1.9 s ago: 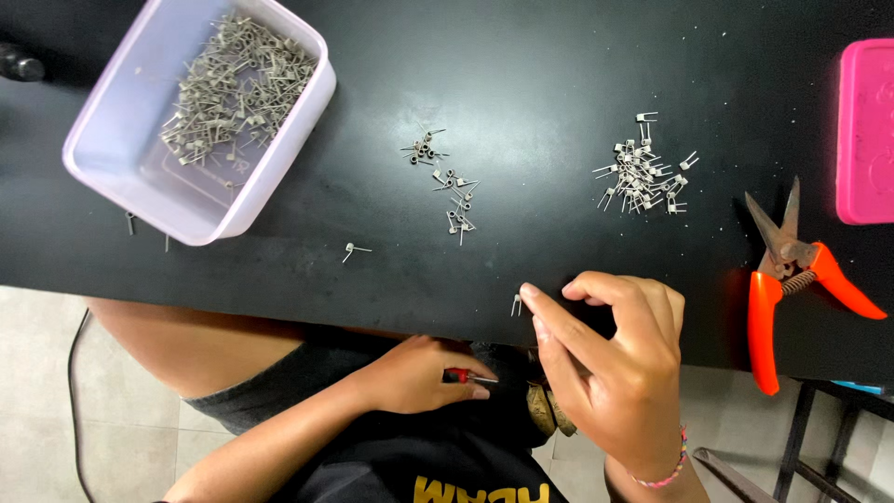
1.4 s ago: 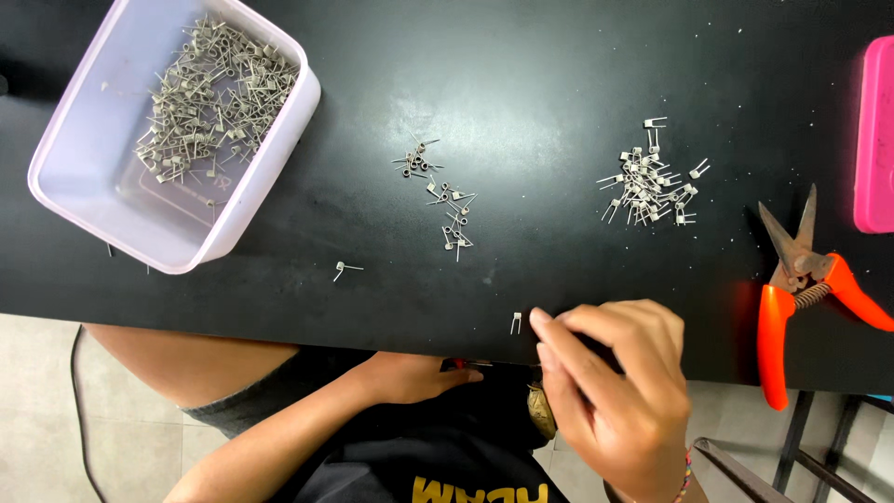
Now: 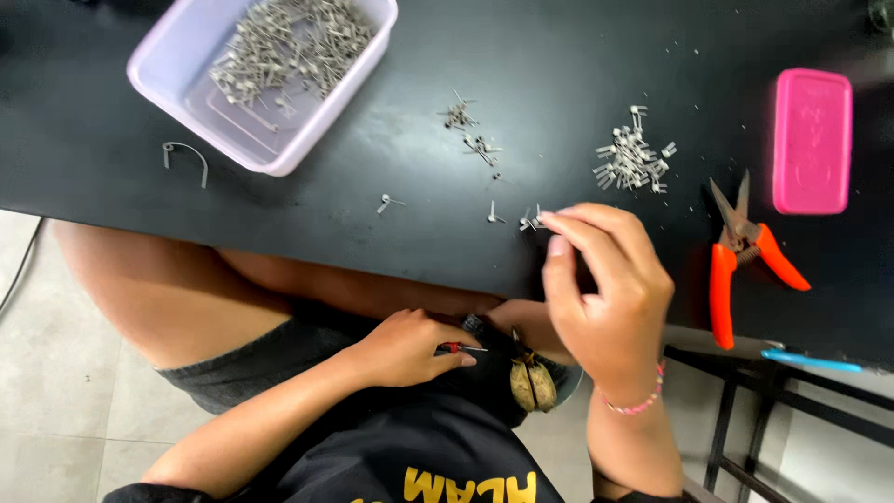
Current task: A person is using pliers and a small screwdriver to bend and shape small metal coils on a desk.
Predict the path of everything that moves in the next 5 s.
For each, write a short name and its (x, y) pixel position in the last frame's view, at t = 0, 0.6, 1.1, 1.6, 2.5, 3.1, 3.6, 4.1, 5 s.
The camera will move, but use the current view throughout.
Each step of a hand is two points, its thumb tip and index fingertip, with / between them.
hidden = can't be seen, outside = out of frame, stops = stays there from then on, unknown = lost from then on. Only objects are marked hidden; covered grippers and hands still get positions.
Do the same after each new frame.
small red-handled screwdriver: (453, 348) (433, 369) (458, 369) (478, 387) (483, 394) (500, 361) (509, 363) (517, 351) (500, 340)
pliers with yellowish wrapped handles: (529, 376) (529, 376) (529, 376) (529, 376) (529, 376) (527, 375) (546, 395) (571, 403) (547, 397)
small metal coil: (492, 217) (507, 317) (513, 372) (539, 387) (551, 392) (519, 361) (530, 364) (534, 351) (515, 339)
left hand: (470, 360)/(479, 350) (481, 363)/(485, 357) (507, 372)/(508, 368) (496, 397)/(502, 376) (510, 402)/(523, 389) (510, 356)/(512, 367) (521, 352)/(520, 373) (526, 349)/(527, 358) (476, 316)/(518, 306)
right hand: (568, 231)/(546, 219) (524, 327)/(519, 330) (523, 372)/(511, 361) (548, 391)/(538, 383) (559, 393)/(552, 380) (511, 374)/(518, 350) (547, 406)/(549, 366) (584, 422)/(595, 405) (542, 404)/(560, 399)

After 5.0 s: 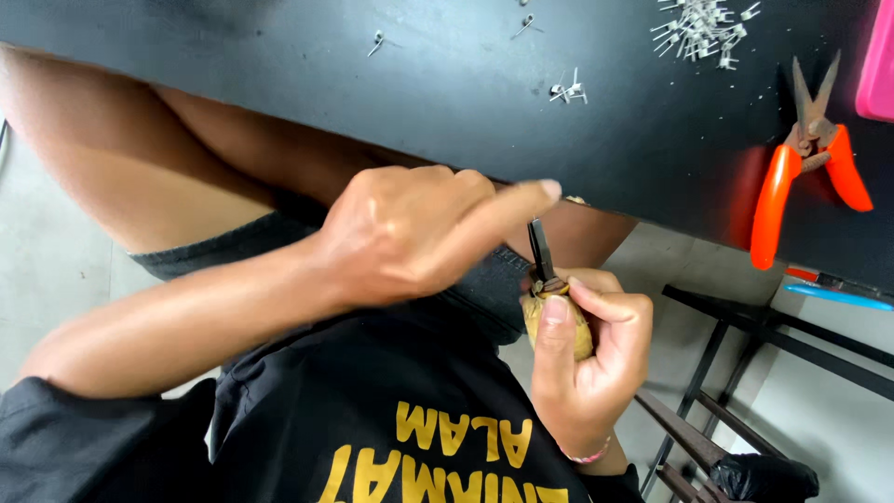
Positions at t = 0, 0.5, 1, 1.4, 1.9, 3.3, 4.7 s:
small red-handled screwdriver: (514, 218) (503, 211) (517, 219) (521, 220) (520, 228) (531, 212) (519, 251)
small metal coil: (534, 217) (521, 209) (532, 215) (538, 217) (538, 226) (551, 210) (546, 248)
left hand: (487, 191)/(541, 180) (508, 207)/(506, 217) (514, 222)/(529, 225) (513, 222)/(538, 224) (512, 225)/(519, 242) (510, 191)/(544, 191) (519, 241)/(540, 208)
right hand: (553, 304)/(573, 301) (573, 315)/(582, 300) (555, 315)/(581, 305) (549, 302)/(574, 303) (566, 310)/(582, 300) (555, 317)/(581, 319) (566, 322)/(593, 318)

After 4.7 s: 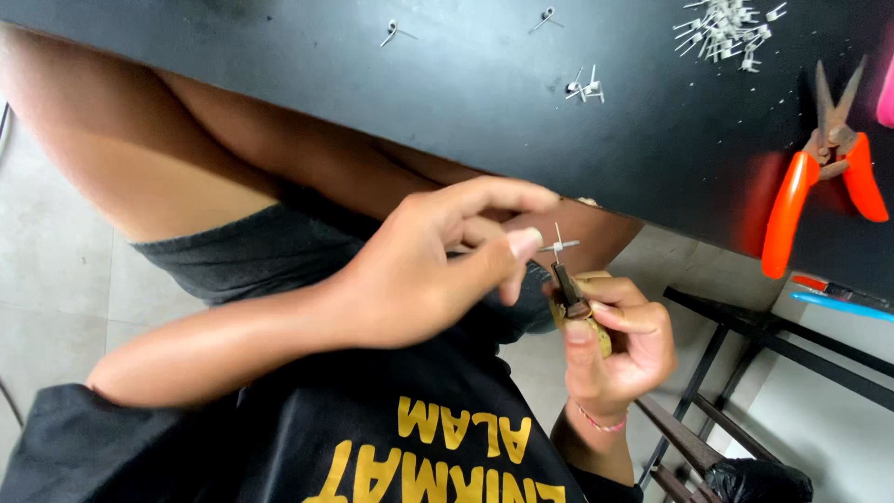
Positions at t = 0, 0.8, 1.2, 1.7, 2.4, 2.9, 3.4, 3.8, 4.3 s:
small red-handled screwdriver: (531, 250) (495, 247) (502, 240) (539, 235) (499, 235) (534, 234) (502, 234) (498, 234) (499, 246)
left hand: (532, 239)/(553, 206) (536, 251)/(537, 194) (534, 241)/(561, 215) (545, 250)/(544, 227) (540, 244)/(540, 191) (529, 215)/(561, 239) (551, 236)/(548, 231) (550, 235)/(544, 233) (542, 256)/(539, 239)

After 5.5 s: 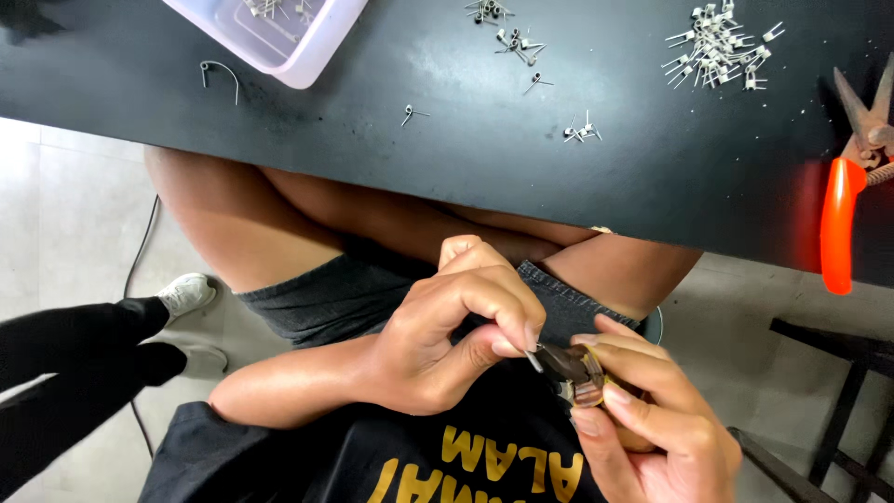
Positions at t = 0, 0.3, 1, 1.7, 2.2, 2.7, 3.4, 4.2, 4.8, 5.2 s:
small red-handled screwdriver: (525, 354) (520, 357) (475, 338) (501, 281) (513, 282) (518, 288) (481, 332) (520, 346) (528, 334) (537, 323)
pliers with yellowish wrapped handles: (587, 377) (604, 374) (597, 375) (575, 368) (579, 364) (586, 360) (650, 388) (626, 499) (630, 462) (646, 429)
small metal coil: (534, 349) (532, 359) (520, 378) hidden hidden hidden hidden (576, 406) (579, 407) (592, 379)
left hand: (509, 337)/(521, 344) (513, 346)/(525, 351) (528, 367)/(514, 379) (556, 293)/(541, 304) (568, 283)/(558, 293) (573, 288)/(564, 299) (521, 394)/(569, 346) (548, 420)/(585, 395) (565, 390)/(586, 401) (574, 380)/(618, 377)
right hand: (593, 412)/(612, 395) (612, 405)/(635, 383) (612, 387)/(634, 379) (601, 388)/(633, 379) (599, 382)/(639, 376) (607, 382)/(645, 380) (730, 378)/(719, 345) (589, 423)/(656, 484) (589, 423)/(635, 426) (600, 403)/(646, 394)

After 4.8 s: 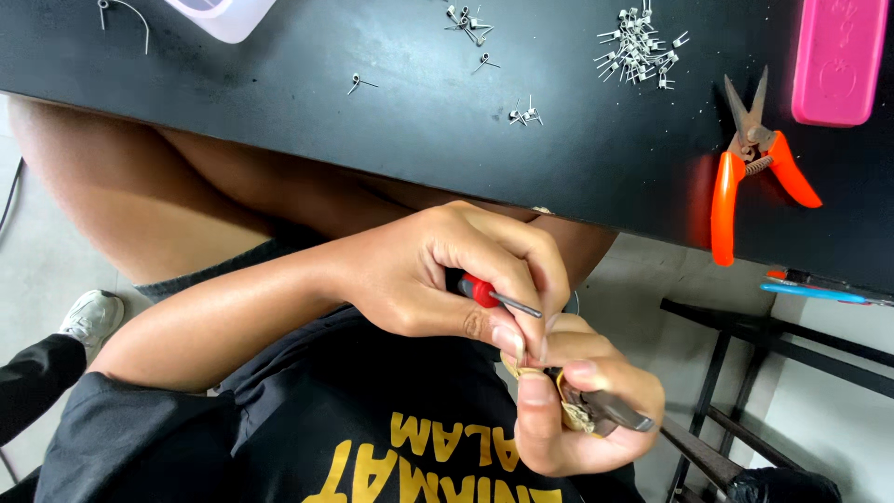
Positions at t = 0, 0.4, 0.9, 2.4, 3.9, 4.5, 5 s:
small red-handled screwdriver: (485, 292) (492, 282) (491, 292) (563, 189) (585, 165) (617, 42) (438, 172)
pliers with yellowish wrapped handles: (580, 402) (589, 375) (577, 375) (527, 299) stops
orange-handled snips: (754, 154) (754, 154) (754, 154) (737, 208) (641, 239) (764, 154) (755, 138)
small metal coil: (531, 361) (541, 334) (536, 356) (647, 198) (675, 171) (684, 28) hidden
left hand: (522, 341)/(539, 352) (530, 331)/(566, 328) (519, 343)/(544, 336) (633, 188)/(630, 189) (660, 156)/(631, 190) (671, 33)/(678, 0) (498, 157)/(518, 131)
right hand: (537, 378)/(579, 374) (546, 359)/(585, 347) (518, 374)/(565, 345) (749, 259)/(795, 191) (638, 286)/(674, 224) (726, 155)/(813, 101) (540, 121)/(541, 93)

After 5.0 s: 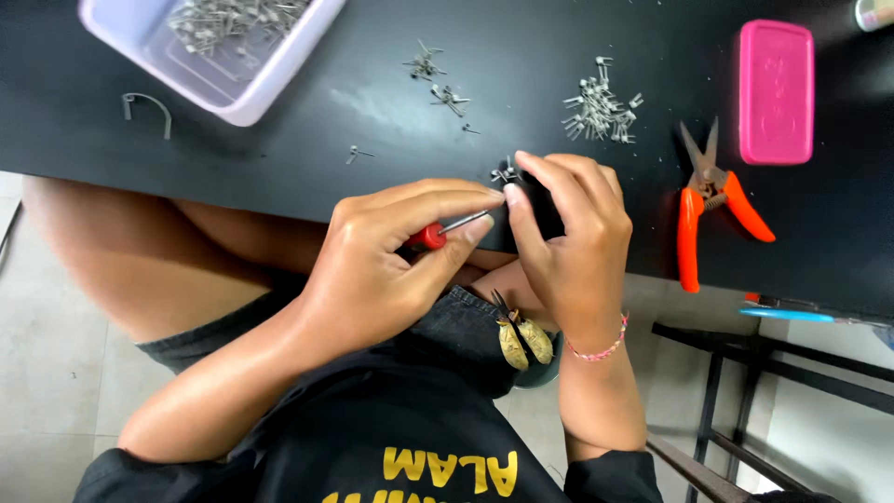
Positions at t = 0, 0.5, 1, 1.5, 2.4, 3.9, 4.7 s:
small red-handled screwdriver: (433, 236) (423, 239) (432, 229) (468, 282) (487, 342) (510, 281) (496, 286)
pliers with yellowish wrapped handles: (521, 337) (521, 337) (521, 337) (521, 337) (521, 337) (560, 343) (536, 345)
small metal coil: (510, 172) (514, 171) (518, 169) (535, 233) (566, 347) (534, 277) (518, 282)
left hand: (484, 222)/(501, 200) (465, 223)/(483, 205) (487, 218)/(491, 184) (516, 287)/(521, 275) (510, 346)/(514, 344) (516, 273)/(522, 289) (469, 262)/(517, 245)
right hand: (519, 182)/(518, 159) (502, 163)/(500, 164) (527, 165)/(526, 172) (530, 289)/(522, 286) (558, 352)/(582, 347) (574, 356)/(591, 342) (534, 350)/(558, 347)

